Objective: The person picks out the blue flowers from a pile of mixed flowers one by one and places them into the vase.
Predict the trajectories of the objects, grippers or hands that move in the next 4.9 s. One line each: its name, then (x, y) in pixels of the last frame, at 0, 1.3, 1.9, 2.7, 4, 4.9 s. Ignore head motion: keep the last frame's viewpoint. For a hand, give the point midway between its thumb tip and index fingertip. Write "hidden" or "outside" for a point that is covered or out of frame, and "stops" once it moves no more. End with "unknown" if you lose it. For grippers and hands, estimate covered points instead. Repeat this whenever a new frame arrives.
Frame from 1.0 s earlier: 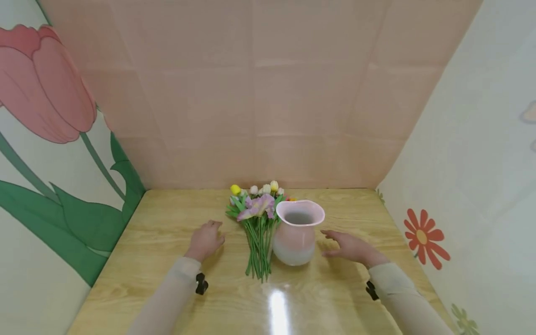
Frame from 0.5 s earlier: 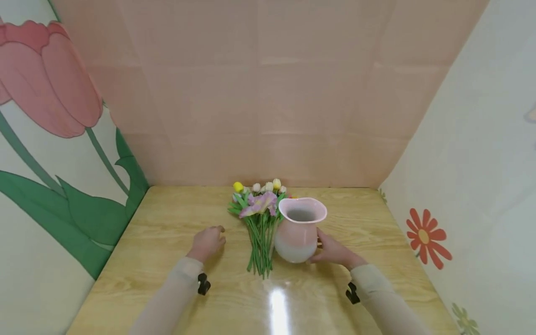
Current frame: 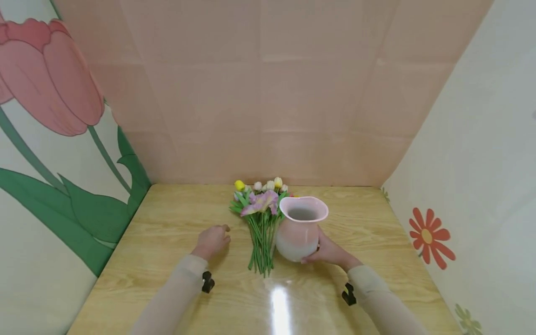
purple iris flower: (261, 205) (262, 205) (242, 175) (210, 196) (213, 204) (213, 204)
left hand: (243, 234) (278, 242) (253, 213) (217, 226) (264, 218) (279, 238)

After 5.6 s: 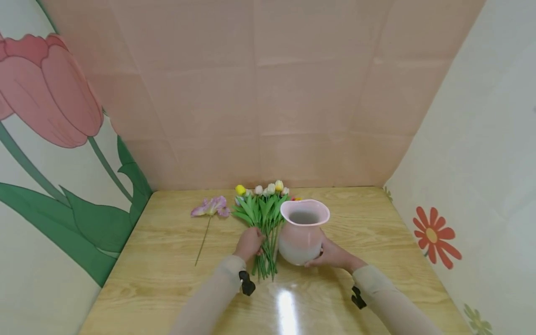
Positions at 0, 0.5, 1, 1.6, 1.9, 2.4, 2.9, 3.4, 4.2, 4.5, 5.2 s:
white tulip: (263, 223) (252, 197) (208, 194) (198, 215) (199, 220) (199, 224) stops
left hand: (277, 237) (264, 220) (225, 209) (206, 228) (208, 231) (209, 233) (242, 217) (275, 229) (283, 243) (283, 244) (278, 239)

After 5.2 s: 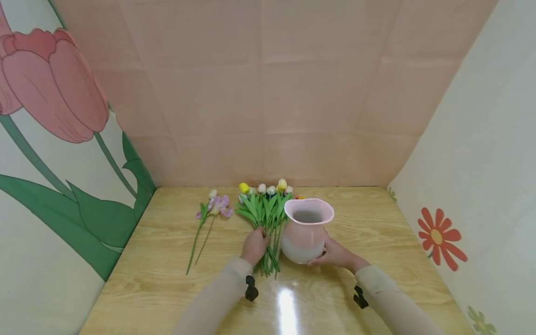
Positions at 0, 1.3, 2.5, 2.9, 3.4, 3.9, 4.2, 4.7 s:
white tulip: (265, 224) (205, 200) (194, 222) stops
left hand: (281, 237) (220, 218) (202, 236) (202, 238) (210, 225) (251, 217) (269, 225) (276, 236)

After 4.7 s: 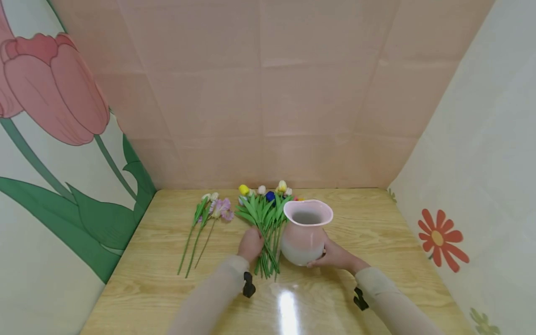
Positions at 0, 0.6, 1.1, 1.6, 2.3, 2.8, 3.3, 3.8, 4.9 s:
light blue tulip: (255, 224) (256, 225) (254, 225) (249, 221) (233, 213) (210, 197) (200, 210) (198, 218) (200, 219)
left hand: (276, 238) (278, 237) (273, 238) (263, 232) (248, 225) (227, 213) (213, 221) (210, 226) (217, 221)

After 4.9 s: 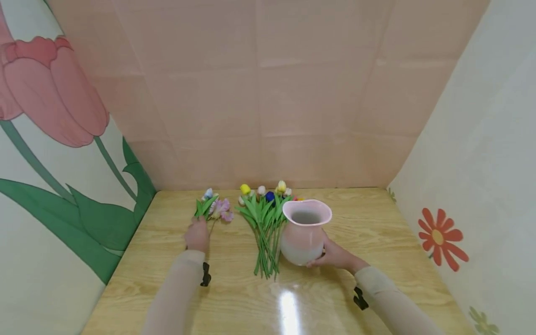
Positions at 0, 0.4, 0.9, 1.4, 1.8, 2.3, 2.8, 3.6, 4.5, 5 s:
yellow tulip: (256, 222) (256, 222) (256, 222) (256, 222) (256, 222) (256, 223) (257, 221) (241, 188) (222, 228) (219, 228)
left hand: (217, 222) (248, 215) (274, 237) (277, 238) (279, 237) (277, 234) (278, 234) (254, 203) (232, 238) (231, 239)

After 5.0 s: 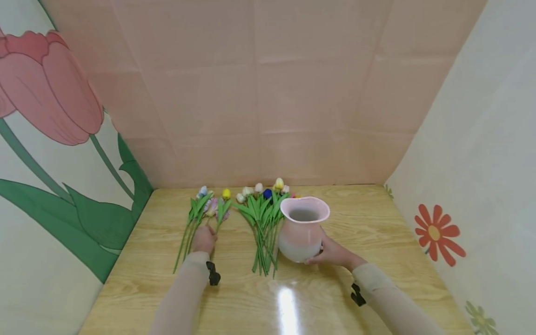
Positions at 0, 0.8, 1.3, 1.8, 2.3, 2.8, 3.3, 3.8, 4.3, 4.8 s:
white tulip: (258, 221) (258, 221) (258, 221) (258, 221) (256, 224) (253, 219) (242, 200) (220, 196) (213, 211) (215, 220)
left hand: (229, 236) (261, 223) (278, 238) (277, 237) (274, 236) (267, 226) (255, 217) (234, 211) (225, 220) (225, 228)

